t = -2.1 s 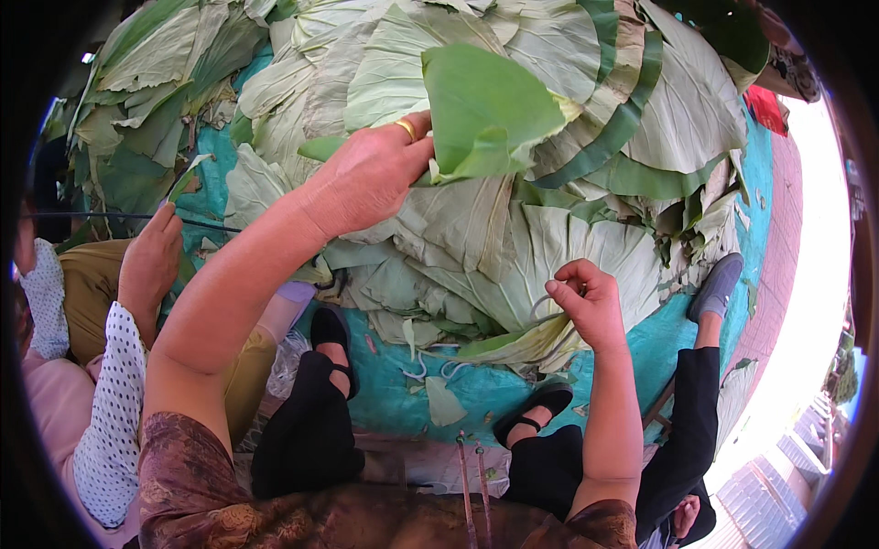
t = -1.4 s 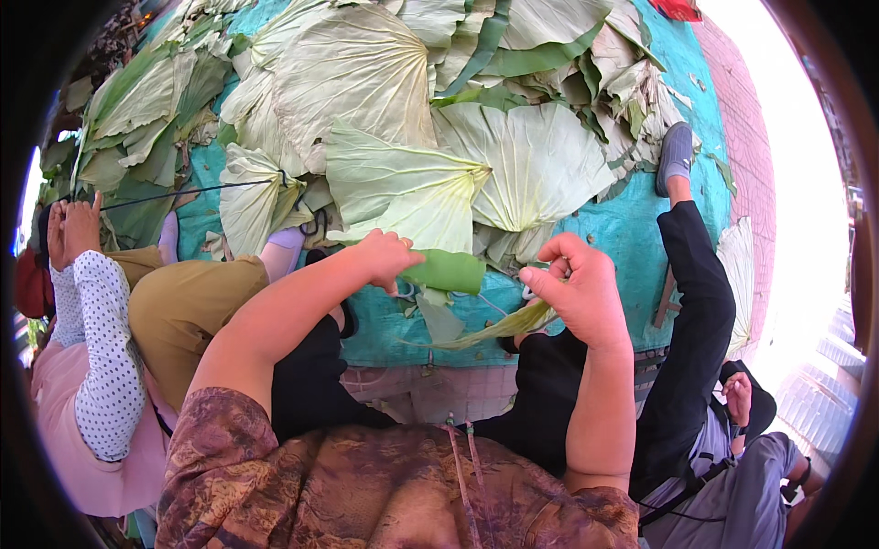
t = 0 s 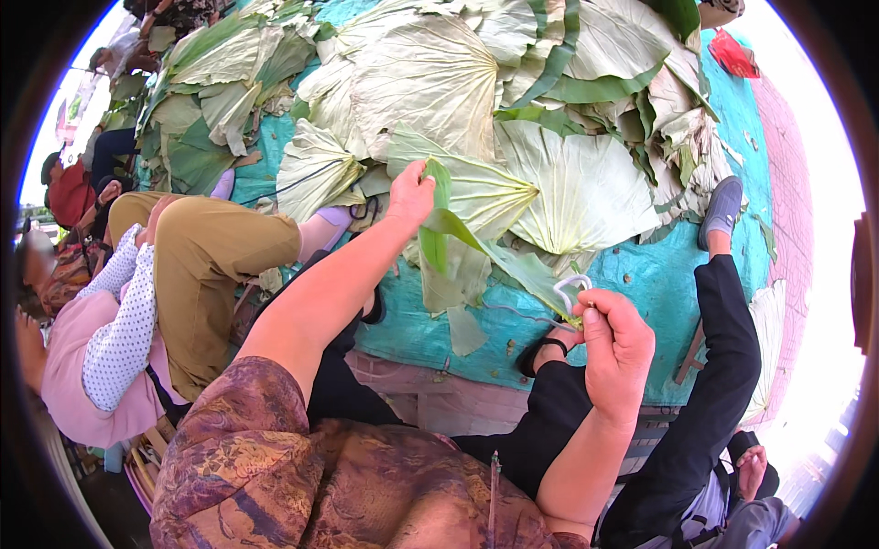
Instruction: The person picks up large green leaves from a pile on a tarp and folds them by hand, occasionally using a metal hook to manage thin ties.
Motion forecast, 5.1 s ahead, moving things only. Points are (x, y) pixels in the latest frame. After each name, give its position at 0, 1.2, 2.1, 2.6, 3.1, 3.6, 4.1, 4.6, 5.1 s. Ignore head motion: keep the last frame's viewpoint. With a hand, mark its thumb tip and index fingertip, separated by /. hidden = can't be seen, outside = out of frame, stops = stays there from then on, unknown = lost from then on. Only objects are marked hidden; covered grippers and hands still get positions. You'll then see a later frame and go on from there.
bunch of folded green lotus leaves: (467, 247) (448, 258) (446, 285) (438, 285) (440, 294) (437, 289) (424, 291) (445, 307) (431, 308)
metal hook needle with pale tie: (570, 291) hidden hidden (466, 265) (454, 256) (416, 219) (376, 212) (417, 251) (455, 286)
left hand: (431, 178)/(431, 166) (446, 255)/(456, 237) (437, 240)/(457, 217) (449, 246)/(460, 241) (442, 236)/(453, 238) (354, 163)/(370, 164) (298, 152)/(309, 153) (469, 270)/(466, 264) (456, 226)/(454, 208)
right hand: (590, 309)/(584, 301) (463, 260)/(469, 263) (475, 255)/(478, 254) (487, 270)/(484, 225) (489, 283)/(465, 266) (501, 288)/(479, 274) (497, 285)/(473, 267) (477, 283)/(476, 269) (479, 291)/(477, 293)

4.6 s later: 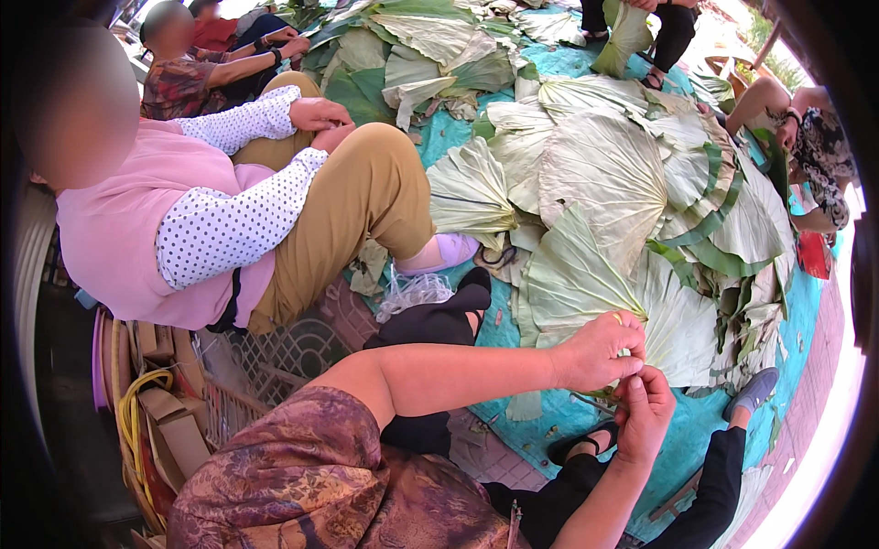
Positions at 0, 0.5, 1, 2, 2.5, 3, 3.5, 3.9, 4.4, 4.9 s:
bunch of folded green lotus leaves: (593, 384) (580, 380) (581, 397) (591, 403) (655, 399) (655, 397) (592, 392) (634, 394) (645, 382) (634, 365)
metal hook needle with pale tie: (601, 334) (606, 372) (601, 382) (603, 393) (648, 409) (658, 411) (654, 412) (651, 413) (660, 406) hidden
small pale green folded lotus leaf: (577, 281) (577, 281) (577, 281) (577, 281) (577, 281) (582, 272) (581, 384) hidden hidden hidden
large beige-green lotus leaf: (602, 178) (602, 178) (602, 178) (602, 178) (602, 178) (602, 178) (602, 178) (602, 178) (628, 192) (621, 187)
left hand: (633, 367)/(633, 362) (622, 327)/(617, 310) (613, 341)/(614, 326) (581, 339)/(585, 325) (616, 310)/(636, 299) (596, 345)/(602, 338) (603, 353)/(607, 338) (569, 231)/(557, 236) (632, 127)/(630, 128) (685, 110)/(682, 114)
right hand: (630, 378)/(630, 367) (623, 383)/(618, 384) (612, 391)/(611, 389) (609, 417)/(608, 412) (645, 438)/(651, 430) (641, 436)/(664, 423) (604, 435)/(616, 436) (631, 448)/(640, 452) (635, 426)/(643, 432) (618, 410)/(631, 415)

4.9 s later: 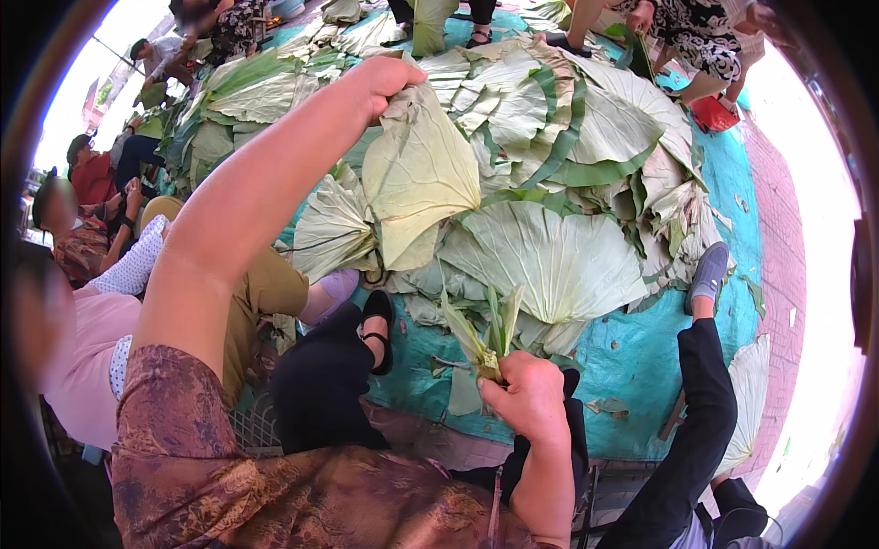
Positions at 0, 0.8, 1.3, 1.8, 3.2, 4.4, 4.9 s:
bunch of folded green lotus leaves: (483, 334) (541, 296) (524, 288) (545, 299) (536, 304) (532, 273) (539, 269)
metal hook needle with pale tie: hidden hidden hidden hidden (520, 340) (567, 310) (573, 311)
large beige-green lotus leaf: (416, 172) (566, 68) (446, 135) stops
large pale green lotus leaf: (543, 261) (543, 261) (543, 261) (543, 261) (692, 179) (551, 125) (536, 133)
left hand: (434, 66)/(437, 71) (482, 32)/(482, 24) (399, 138)/(376, 137) (490, 135)/(484, 112) (751, 97)/(746, 99) (495, 116)/(484, 94) (499, 133)/(497, 127)
right hand: (485, 382)/(506, 381) (532, 342)/(552, 345) (524, 339)/(545, 341) (559, 352)/(569, 349) (519, 369)/(527, 372) (524, 334)/(541, 338) (529, 336)/(544, 339)

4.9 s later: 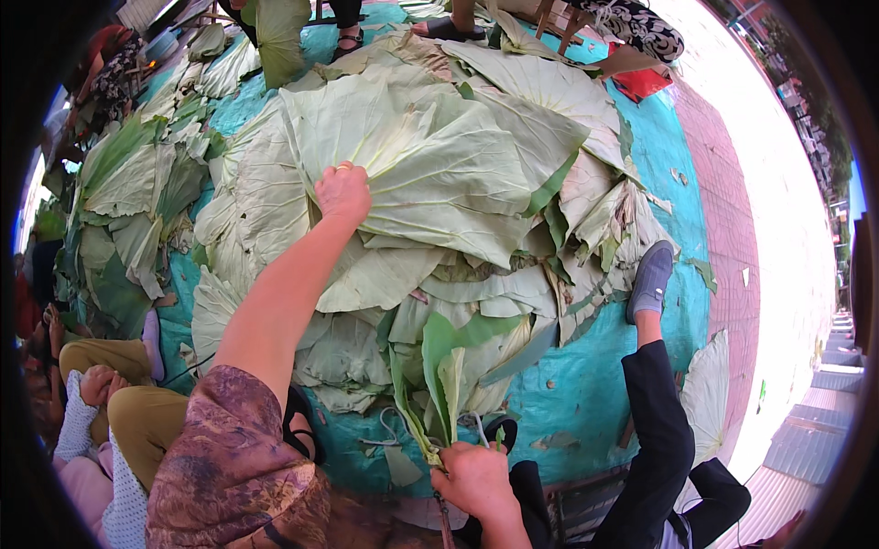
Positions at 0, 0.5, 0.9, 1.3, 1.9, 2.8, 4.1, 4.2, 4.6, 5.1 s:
bunch of folded green lotus leaves: (433, 384) (445, 399) (459, 398) (448, 401) (412, 440) outside outside outside outside outside
metal hook needle with pale tie: (481, 430) (487, 441) (498, 438) (490, 433) hidden hidden outside outside outside outside
large pale green lotus leaf: (419, 162) (356, 116) (483, 159) stops
left hand: (363, 187)/(360, 179) (250, 100)/(254, 90) (477, 164)/(484, 115) (456, 211)/(459, 168) (310, 340)/(305, 311) outside outside outside outside outside
right hand: (433, 472)/(451, 468) (441, 477)/(456, 477) (455, 478)/(468, 472) (463, 473)/(481, 468) (434, 494)/(448, 491) outside outside outside outside/(433, 546) outside

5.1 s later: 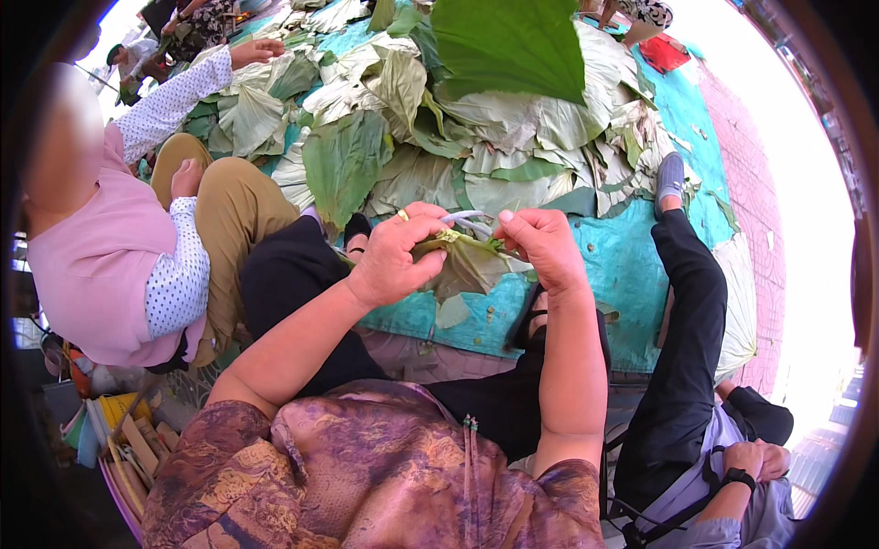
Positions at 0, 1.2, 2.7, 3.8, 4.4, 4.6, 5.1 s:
bunch of folded green lotus leaves: (467, 261) (422, 283) (432, 263) (451, 288) (456, 298) stops
metal hook needle with pale tie: (467, 218) (573, 270) (458, 266) hidden (464, 261) hidden hidden
left hand: (440, 258)/(450, 238) (381, 244)/(380, 229) (435, 231)/(439, 190) (446, 253)/(457, 238) (449, 265)/(460, 247) (455, 273)/(466, 254) (451, 265)/(461, 254)
right hand: (499, 217)/(497, 236) (609, 239)/(599, 234) (460, 233)/(463, 235) (468, 256)/(474, 259) (470, 266)/(468, 270) (470, 270)/(470, 270) (466, 268)/(468, 250)

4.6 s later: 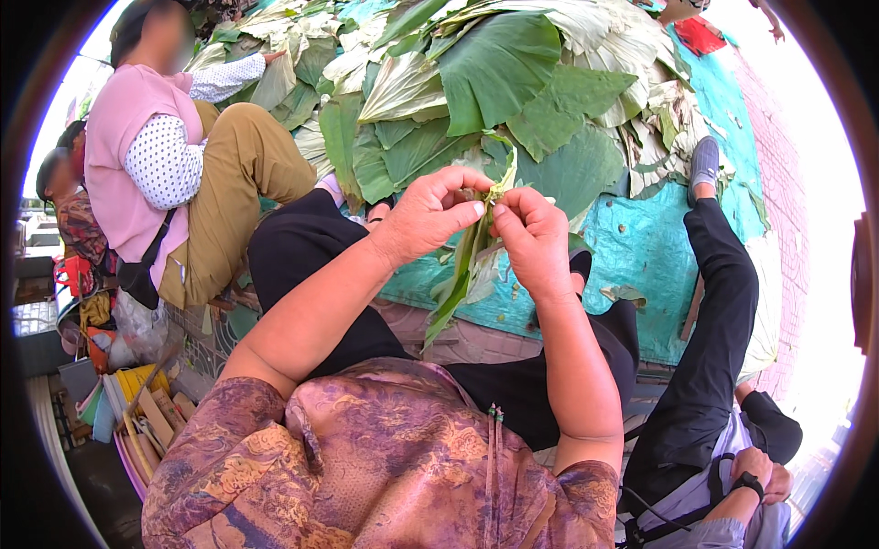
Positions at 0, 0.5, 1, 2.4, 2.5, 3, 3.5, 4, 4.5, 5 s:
bunch of folded green lotus leaves: (474, 250) (472, 246) (481, 187) (477, 239) (478, 237) (462, 237) (468, 256) (473, 245) (476, 221) (475, 189)
left hand: (478, 211)/(492, 191) (474, 203)/(486, 193) (486, 189)/(491, 182) (488, 194)/(495, 176) (473, 199)/(481, 179) (458, 177)/(464, 172) (482, 207)/(485, 197) (476, 200)/(482, 193) (473, 168)/(472, 169) (447, 116)/(448, 123)
right hand: (496, 210)/(496, 211) (491, 208)/(494, 187) (498, 179)/(511, 183) (500, 177)/(503, 185) (504, 178)/(505, 184) (487, 206)/(489, 209) (491, 215)/(499, 223) (492, 210)/(496, 216) (486, 187)/(481, 154) (481, 188)/(474, 169)

